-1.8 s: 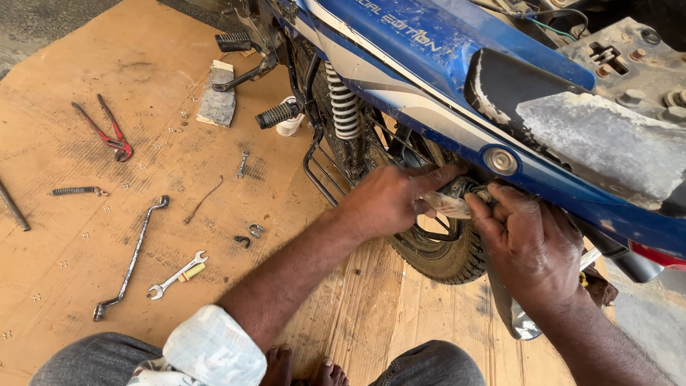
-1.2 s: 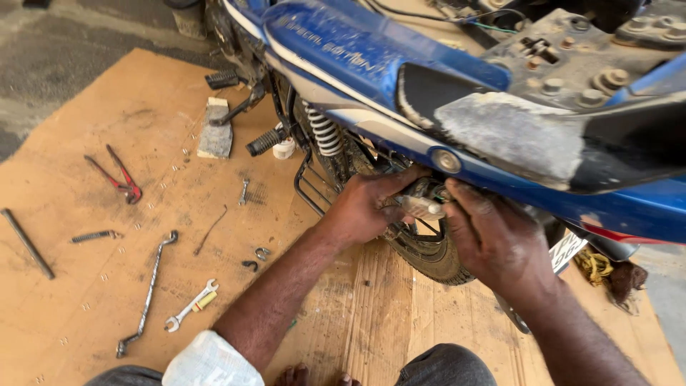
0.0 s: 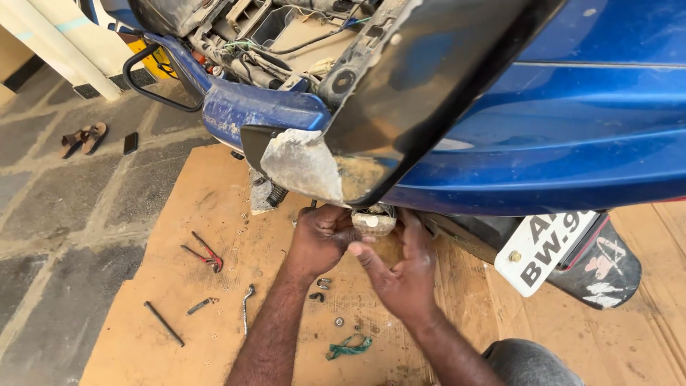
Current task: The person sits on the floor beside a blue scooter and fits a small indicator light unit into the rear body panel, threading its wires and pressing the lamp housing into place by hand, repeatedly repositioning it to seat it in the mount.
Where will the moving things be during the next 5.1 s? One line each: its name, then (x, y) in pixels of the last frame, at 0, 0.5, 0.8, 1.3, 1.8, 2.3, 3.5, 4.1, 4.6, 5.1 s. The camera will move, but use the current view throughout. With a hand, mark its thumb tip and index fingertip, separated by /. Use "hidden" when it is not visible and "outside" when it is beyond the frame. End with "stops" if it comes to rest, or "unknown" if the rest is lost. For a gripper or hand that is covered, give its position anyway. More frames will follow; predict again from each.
left hand: (365, 234)/(366, 208) (364, 242)/(355, 215) (360, 228)/(350, 218) (345, 212)/(339, 210) (353, 214)/(345, 201) (348, 211)/(342, 209) (341, 213)/(337, 221) (340, 213)/(339, 215) stops
right hand: (354, 247)/(398, 200) (390, 241)/(371, 203) (384, 243)/(371, 197) (394, 230)/(370, 205) (380, 244)/(376, 206) (382, 243)/(380, 205) (383, 242)/(378, 204) (391, 242)/(380, 202) (392, 244)/(384, 200) (387, 247)/(383, 205)

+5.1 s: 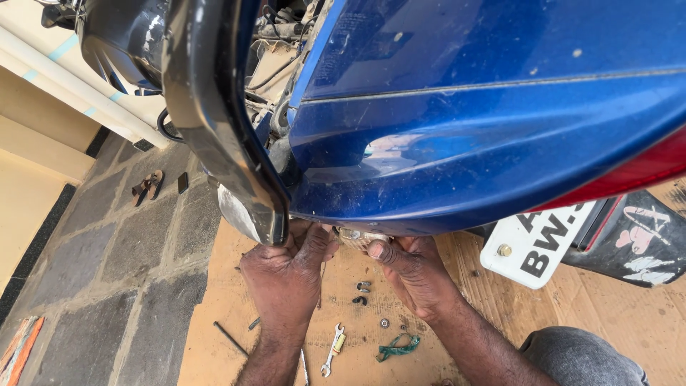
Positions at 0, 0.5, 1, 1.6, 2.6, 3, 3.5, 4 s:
left hand: (323, 227)/(324, 227) (322, 226)/(324, 221) (326, 225)/(328, 224) (338, 230)/(336, 223) (333, 230)/(329, 229) (340, 230)/(339, 222) (344, 219)/(345, 212) (347, 242)/(348, 211)
right hand: (375, 248)/(375, 209) (379, 247)/(376, 206) (383, 246)/(379, 202) (385, 243)/(380, 202) (384, 245)/(381, 205) (385, 246)/(386, 205) (379, 230)/(361, 203) (362, 219)/(343, 200)

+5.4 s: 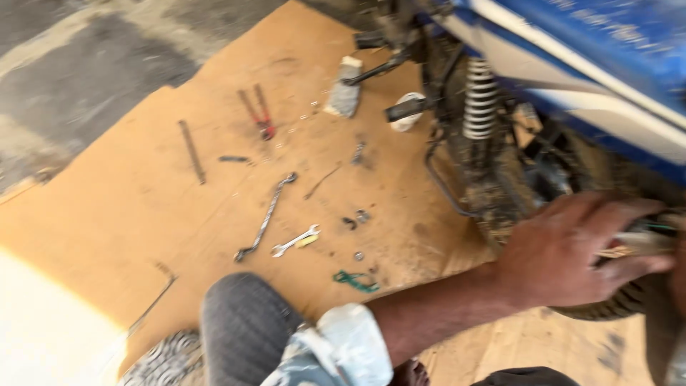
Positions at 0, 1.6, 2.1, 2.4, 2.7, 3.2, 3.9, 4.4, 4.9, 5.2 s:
small indicator light with clear lens and black housing: (635, 243) hidden hidden hidden (608, 212) (607, 212) (597, 208) stops

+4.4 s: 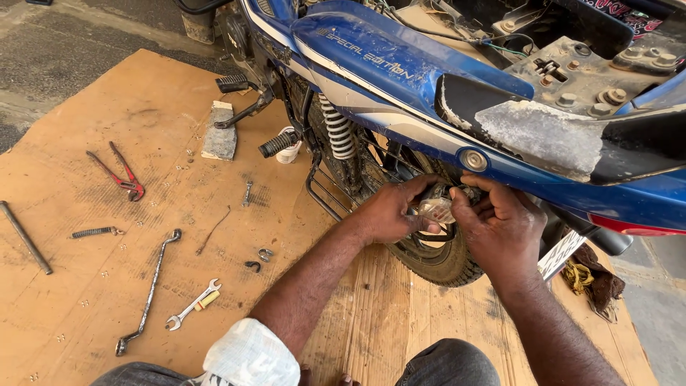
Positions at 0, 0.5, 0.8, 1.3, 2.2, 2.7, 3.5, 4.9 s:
left hand: (439, 234)/(436, 178) (440, 236)/(435, 179) (442, 232)/(428, 175) (446, 230)/(428, 176) (442, 229)/(428, 178) (438, 227)/(420, 178) (429, 238)/(414, 183) (452, 232)/(427, 181)
right hand: (454, 193)/(466, 181) (455, 194)/(465, 182) (455, 194)/(463, 179) (453, 192)/(465, 178) (461, 189)/(464, 174) (461, 187)/(465, 173) (461, 184)/(465, 171) (467, 187)/(472, 174)

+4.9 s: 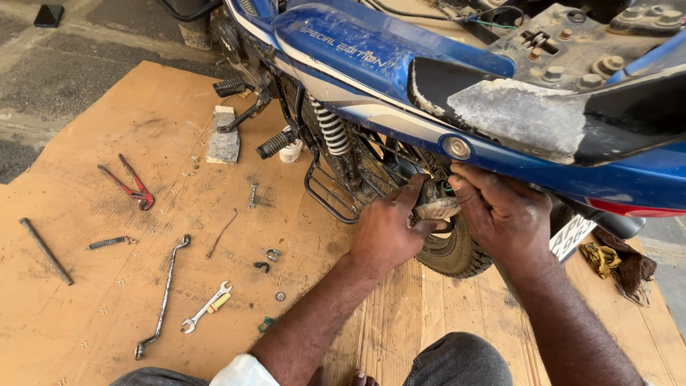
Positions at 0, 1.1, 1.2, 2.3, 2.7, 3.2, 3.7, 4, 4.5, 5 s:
small indicator light with clear lens and black housing: (437, 203) (437, 210) (436, 211) (430, 196) (434, 206) (447, 203) (448, 208) (451, 210) (437, 211) (426, 209)
left hand: (446, 227)/(418, 174) (454, 224)/(441, 189) (454, 217)/(442, 191) (446, 188)/(448, 177) (447, 213)/(440, 188) (441, 198)/(440, 185) (450, 202)/(443, 184) (435, 201)/(435, 186) (428, 203)/(426, 190) (448, 240)/(430, 175)
right hand: (455, 179)/(459, 165) (474, 171)/(479, 166) (476, 169)/(480, 162) (480, 169)/(483, 166) (473, 172)/(478, 175) (468, 173)/(478, 171) (474, 170)/(467, 172) (471, 168)/(464, 169) (468, 180)/(472, 175) (444, 188)/(460, 192)

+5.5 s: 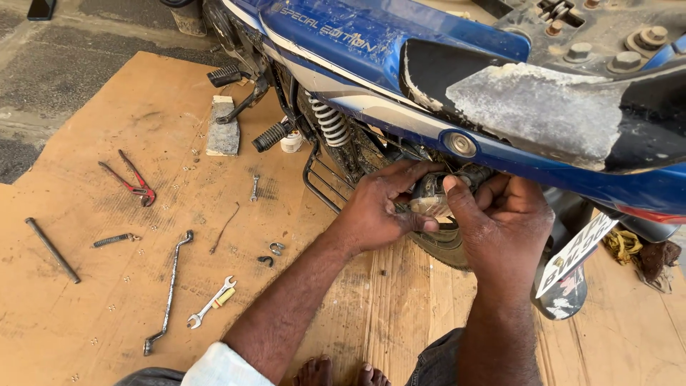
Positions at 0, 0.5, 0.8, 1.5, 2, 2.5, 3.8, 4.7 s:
left hand: (437, 230)/(435, 163) (436, 229)/(430, 161) (439, 231)/(432, 162) (449, 228)/(430, 161) (449, 224)/(426, 166) (434, 225)/(415, 165) (416, 216)/(420, 149) (440, 234)/(423, 167)
right hand: (451, 181)/(474, 174) (450, 181)/(471, 176) (450, 183)/(474, 186) (451, 184)/(475, 178) (453, 180)/(477, 190) (451, 177)/(476, 190) (451, 196)/(477, 200) (511, 199)/(514, 193)

